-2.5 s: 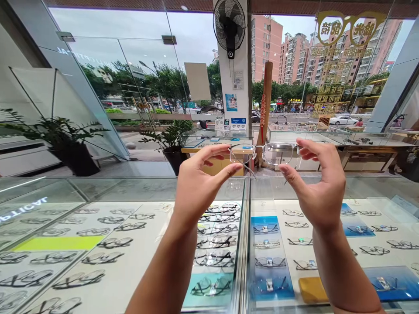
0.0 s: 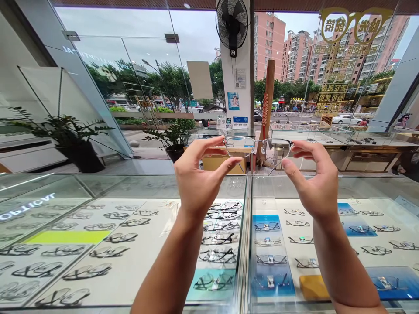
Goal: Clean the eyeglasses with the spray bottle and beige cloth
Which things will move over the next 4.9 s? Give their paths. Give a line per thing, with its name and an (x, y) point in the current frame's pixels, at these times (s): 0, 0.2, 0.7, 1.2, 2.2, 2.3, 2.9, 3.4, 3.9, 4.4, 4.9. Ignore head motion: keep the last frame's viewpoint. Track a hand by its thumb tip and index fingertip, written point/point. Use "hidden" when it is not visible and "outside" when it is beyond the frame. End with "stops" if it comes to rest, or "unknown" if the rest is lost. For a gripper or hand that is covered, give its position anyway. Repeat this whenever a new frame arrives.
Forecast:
thin half-rim eyeglasses: (257, 148) (261, 148) (256, 147) (255, 150) (258, 151) (257, 151) (256, 169) (258, 165) (233, 176) (223, 190) (224, 192)
left hand: (244, 156)/(226, 139) (245, 155)/(229, 138) (248, 153)/(221, 130) (250, 159)/(222, 138) (252, 162)/(226, 136) (250, 161)/(226, 136) (254, 162)/(260, 166) (259, 165)/(270, 174) (137, 246)/(149, 240) outside outside
right hand: (284, 158)/(290, 143) (284, 158)/(292, 141) (279, 162)/(288, 139) (296, 148)/(290, 142) (294, 145)/(288, 148) (292, 146)/(286, 149) (262, 173)/(254, 160) (265, 171)/(262, 166) (237, 183)/(240, 182) (227, 194)/(230, 193) (229, 187)/(231, 188)

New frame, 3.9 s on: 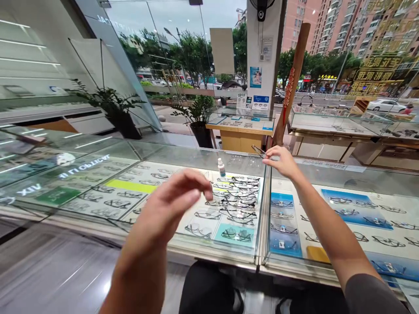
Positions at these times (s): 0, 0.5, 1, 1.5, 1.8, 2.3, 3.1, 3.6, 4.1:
thin half-rim eyeglasses: (261, 153) (245, 166) (247, 168) stops
black thin-framed eyeglasses: hidden hidden hidden (242, 197) (242, 197) (241, 202) (169, 286) (164, 237) (167, 229)
glass display case door: (190, 246) (190, 246) (196, 255) (186, 276) outside stops
left hand: (202, 190)/(206, 188) (214, 269)/(207, 277) (202, 250)/(200, 255) (196, 268)/(193, 273) outside (236, 211)/(234, 211) (155, 283)/(153, 290) (159, 234)/(161, 235) (164, 226)/(164, 226)
right hand: (261, 160)/(264, 160) (247, 171)/(250, 170) (250, 164)/(251, 166) (275, 176)/(275, 178) stops

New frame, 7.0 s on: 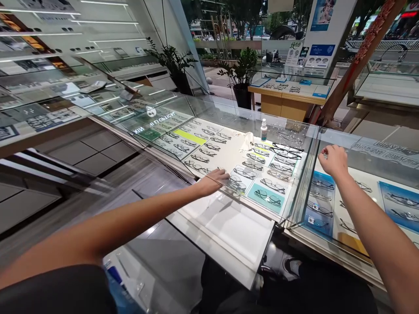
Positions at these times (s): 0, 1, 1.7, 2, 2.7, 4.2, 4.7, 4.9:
black-framed eyeglasses: (230, 182) (225, 165) (224, 167) (224, 167) (224, 167) hidden hidden hidden
black thick-framed eyeglasses: (287, 151) (287, 151) (287, 151) (287, 151) (287, 151) (288, 154) (286, 156) (272, 169)
left hand: (225, 180)/(226, 185) (220, 164)/(223, 167) (226, 162)/(229, 159) (226, 162)/(229, 156) (228, 162)/(230, 160) (283, 154)/(280, 152) (277, 154)/(277, 156) (264, 168)/(264, 172)

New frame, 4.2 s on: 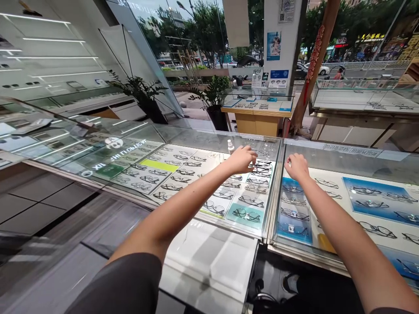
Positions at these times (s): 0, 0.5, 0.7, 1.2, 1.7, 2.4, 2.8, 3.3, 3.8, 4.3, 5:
black thick-framed eyeglasses: (259, 167) (258, 169) (243, 185) (207, 242) (210, 183) (211, 171) (213, 170) (215, 173) (216, 171) (215, 170) (211, 170)
left hand: (254, 168)/(252, 166) (249, 169)/(250, 170) (235, 186)/(236, 190) (197, 240)/(196, 248) (209, 184)/(213, 185) (207, 171)/(212, 173) (210, 171)/(213, 170) (217, 169)/(218, 170) (215, 168)/(217, 170) (212, 167)/(214, 168) (195, 189)/(200, 188)

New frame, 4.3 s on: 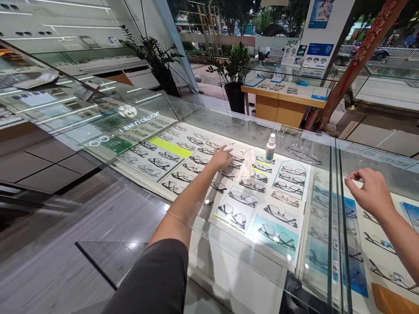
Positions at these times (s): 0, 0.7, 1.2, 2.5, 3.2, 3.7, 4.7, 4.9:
left hand: (231, 158)/(232, 159) (210, 182)/(215, 181) (213, 182)/(215, 183) (214, 181)/(219, 181) (228, 169)/(232, 164) (224, 171)/(226, 168) (233, 164)/(234, 162) (234, 163)/(235, 162)

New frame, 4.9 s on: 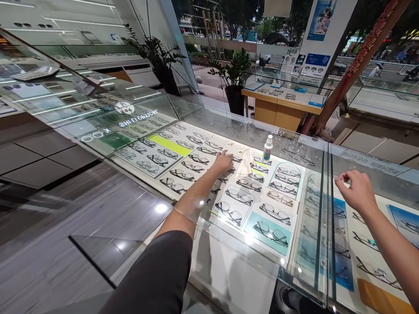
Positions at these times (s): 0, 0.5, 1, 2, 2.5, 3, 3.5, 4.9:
thin half-rim eyeglasses: (299, 157) (299, 157) (299, 157) (298, 157) (291, 158) (216, 306) (229, 215) hidden
left hand: (232, 163)/(233, 163) (230, 165)/(233, 163) (227, 181)/(228, 183) (290, 164)/(291, 164) (288, 172)/(292, 164) outside (222, 224)/(229, 213) unknown
right hand: (337, 178)/(339, 183) (337, 178)/(339, 182) (333, 176)/(336, 181) (328, 175)/(327, 178) (329, 175)/(328, 178) (330, 175)/(329, 177) (329, 174)/(330, 177) (338, 180)/(339, 184)

